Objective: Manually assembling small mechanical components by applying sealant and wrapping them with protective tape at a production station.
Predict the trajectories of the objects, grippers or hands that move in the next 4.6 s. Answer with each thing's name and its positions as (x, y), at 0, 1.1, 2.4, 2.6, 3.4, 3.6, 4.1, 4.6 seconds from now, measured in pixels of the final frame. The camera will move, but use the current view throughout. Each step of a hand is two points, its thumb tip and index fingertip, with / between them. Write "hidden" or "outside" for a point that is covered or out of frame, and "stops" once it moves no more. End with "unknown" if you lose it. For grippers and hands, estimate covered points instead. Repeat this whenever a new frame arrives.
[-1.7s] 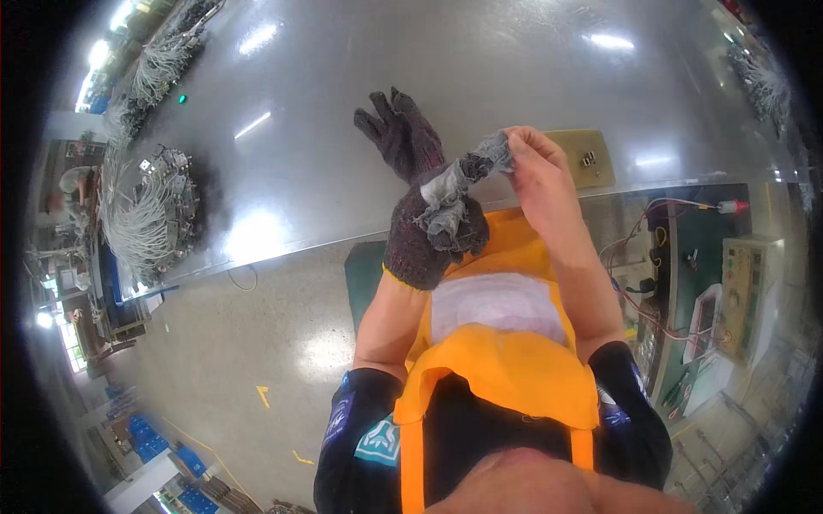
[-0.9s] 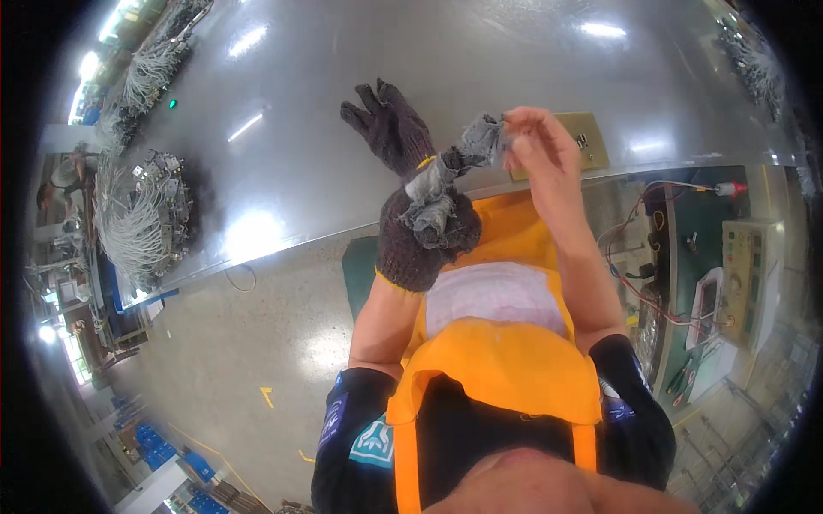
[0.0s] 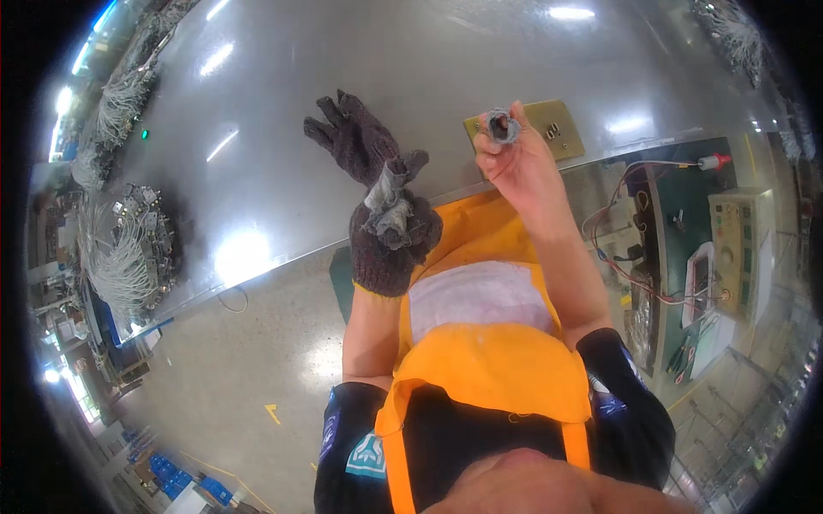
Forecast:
large crumpled wad of gray tape: (500, 126) (428, 161) (419, 153) (424, 154) (432, 174) (438, 162) (436, 196) (455, 177)
left hand: (400, 191)/(416, 157) (401, 171)/(405, 146) (385, 166)/(401, 143) (390, 169)/(393, 142) (387, 172)/(415, 151) (408, 178)/(412, 147) (407, 199)/(431, 170) (412, 186)/(428, 180)
right hand: (522, 107)/(499, 112) (452, 177)/(453, 140) (451, 169)/(458, 167) (449, 162)/(450, 179) (459, 183)/(471, 179) (457, 192)/(475, 186) (475, 204)/(492, 200) (507, 189)/(490, 163)

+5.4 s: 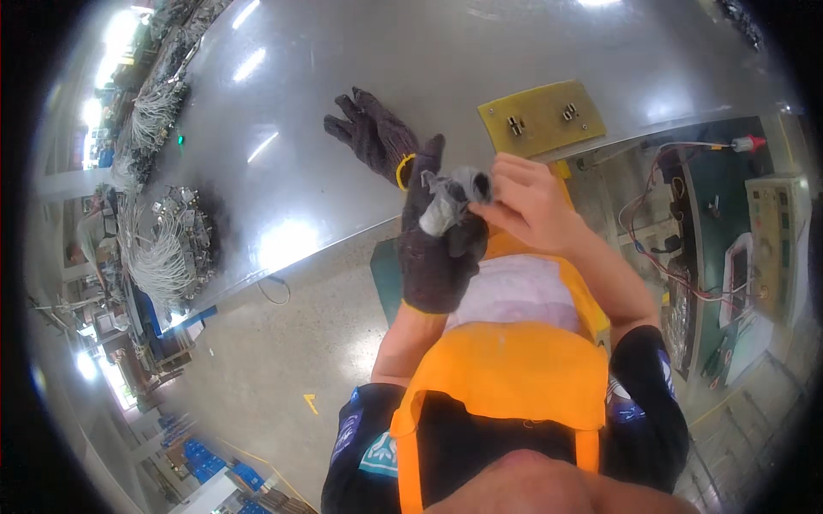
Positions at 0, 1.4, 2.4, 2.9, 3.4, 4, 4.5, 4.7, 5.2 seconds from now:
large crumpled wad of gray tape: (469, 185) (555, 185) (492, 244) (486, 245) (445, 212) (442, 198) (449, 196) (472, 197) (495, 205)
small scrap of gray tape: hidden hidden hidden hidden (547, 262) (599, 146) (606, 141) (609, 139) (615, 135)
left hand: (456, 198)/(432, 154) (478, 260)/(475, 219) (472, 252)/(485, 203) (485, 261)/(481, 226) (443, 208)/(458, 220) (437, 194)/(462, 200) (445, 192)/(469, 197) (468, 197)/(493, 200) (488, 216)/(504, 213)
right hand: (482, 199)/(507, 198) (562, 200)/(551, 200) (501, 258)/(507, 261) (499, 274)/(514, 275) (542, 275)/(535, 275) (608, 159)/(610, 149) (623, 151)/(621, 141) (615, 176)/(618, 142) (517, 199)/(516, 188)

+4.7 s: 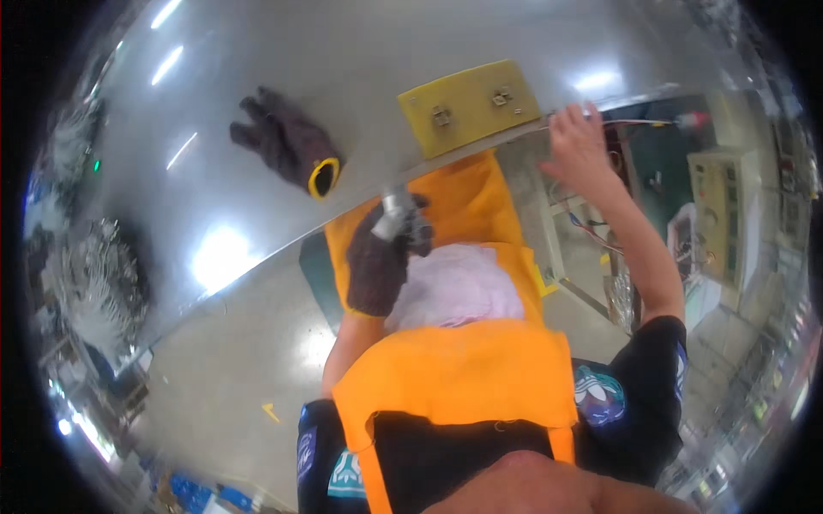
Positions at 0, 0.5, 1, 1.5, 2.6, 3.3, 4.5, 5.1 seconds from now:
large crumpled wad of gray tape: (397, 203) (423, 211) (424, 211) (410, 213) (420, 187) (417, 209) (413, 180) (463, 154)
left hand: (393, 205)/(421, 203) (417, 225)/(435, 218) (415, 223)/(402, 190) (400, 223)/(393, 192) (403, 216)/(376, 170) (399, 221)/(408, 184) (434, 218)/(411, 181) (323, 205)/(401, 164)
right hand: (551, 158)/(555, 124) (449, 203)/(446, 190) (437, 208)/(436, 207) (431, 210)/(425, 204) (437, 191)/(435, 198) (423, 210)/(436, 219) (438, 196)/(434, 190) (483, 170)/(478, 169)

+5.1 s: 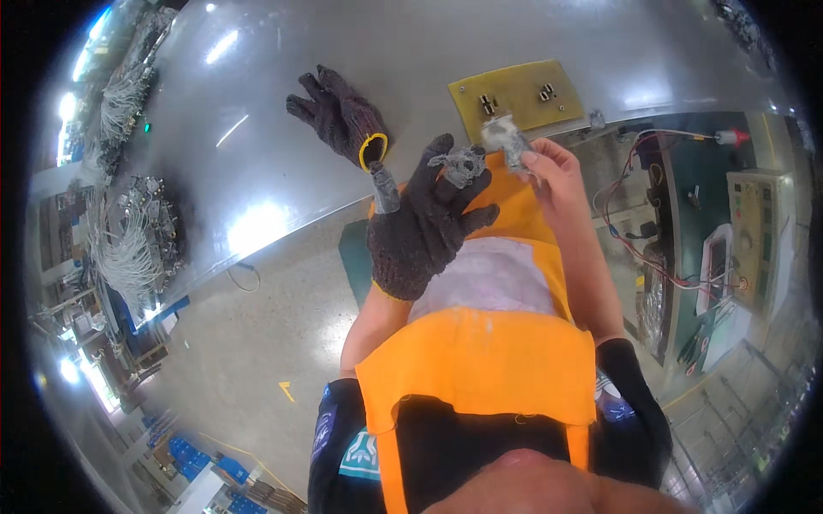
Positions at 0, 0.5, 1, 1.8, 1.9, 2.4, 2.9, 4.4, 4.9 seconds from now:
large crumpled wad of gray tape: (507, 141) (450, 202) (493, 175) (571, 223) (604, 188) (625, 108) (626, 94) (619, 81) (619, 81)
left hand: (369, 170)/(447, 142) (353, 183)/(436, 139) (497, 230)/(502, 176) (356, 179)/(426, 144) (374, 173)/(443, 144) (455, 174)/(463, 131) (479, 133)/(514, 137) (576, 101)/(612, 128) (644, 150)/(642, 151)
right hand: (524, 158)/(520, 157) (484, 183)/(477, 170) (511, 171)/(499, 157) (563, 208)/(561, 205) (602, 176)/(596, 174) (643, 109)/(639, 98) (635, 91)/(629, 87) (626, 164)/(628, 148) (650, 186)/(648, 170)

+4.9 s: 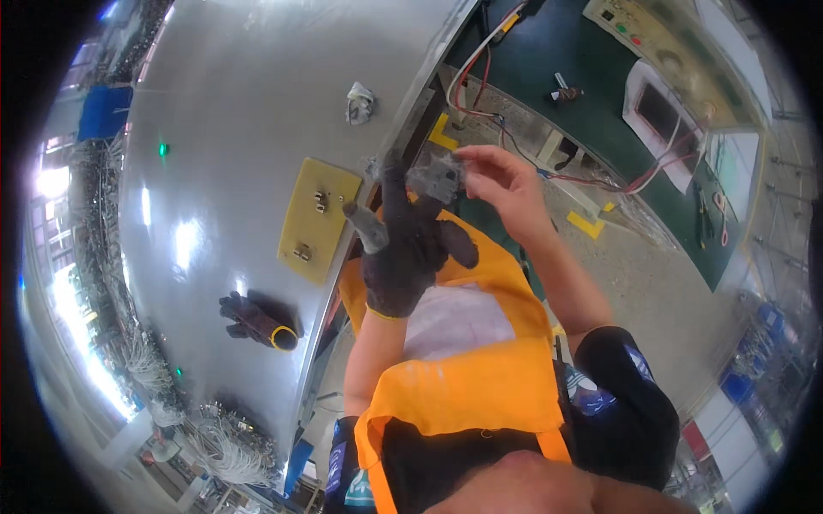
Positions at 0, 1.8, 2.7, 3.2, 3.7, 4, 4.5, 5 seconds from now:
pink-handled scissors: (723, 221) (723, 221) (721, 206) (723, 216) (491, 331) (468, 348) (386, 375) (306, 390)
left hand: (378, 211)/(419, 164) (378, 284)/(407, 200) (405, 228)/(461, 209) (403, 238)/(461, 211) (335, 282)/(355, 226) (317, 338)/(291, 274) (311, 375)/(268, 319) (321, 386)/(286, 328)
right hand: (468, 177)/(457, 156) (474, 238)/(468, 235) (725, 220)/(729, 216) (717, 230)/(722, 228) (511, 319)/(495, 315) (498, 349)/(472, 331) (424, 376)/(396, 345) (334, 397)/(360, 364)

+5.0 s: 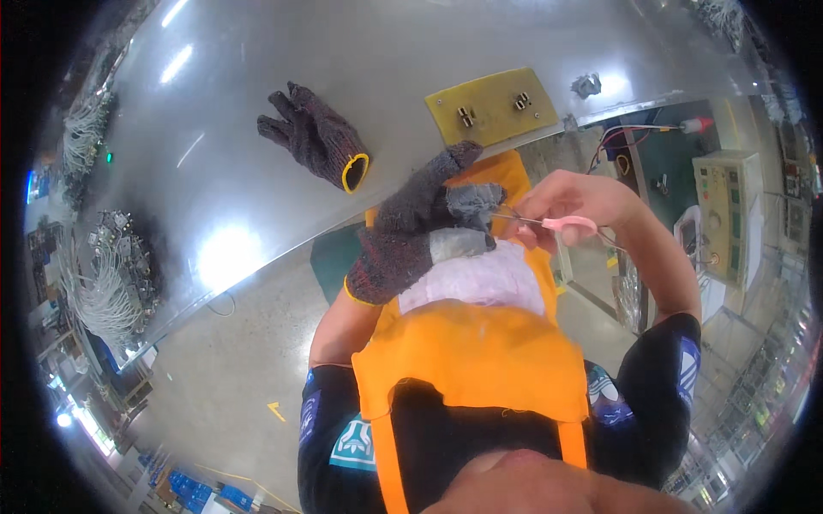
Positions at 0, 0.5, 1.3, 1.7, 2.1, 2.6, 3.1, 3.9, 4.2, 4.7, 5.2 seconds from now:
pink-handled scissors: (547, 222) (544, 221) (559, 222) (545, 227) (541, 236) (548, 236) (608, 215) (671, 286) (668, 283) (667, 295) (690, 291)
left hand: (477, 239)/(464, 155) (465, 213)/(463, 164) (492, 250)/(486, 176) (497, 253)/(493, 185) (496, 251)/(494, 187) (501, 259)/(503, 187) (527, 248)/(524, 186) (553, 206)/(558, 168) (566, 204)/(567, 163) (569, 197)/(573, 169) (554, 202)/(563, 182)
right hand: (570, 247)/(522, 243) (557, 246)/(527, 250) (563, 249)/(516, 257) (534, 265)/(522, 268) (544, 270)/(523, 269) (541, 272)/(529, 269) (587, 231)/(559, 238) (670, 284)/(663, 280) (666, 279)/(669, 280) (671, 286)/(675, 288) (559, 217)/(575, 197)

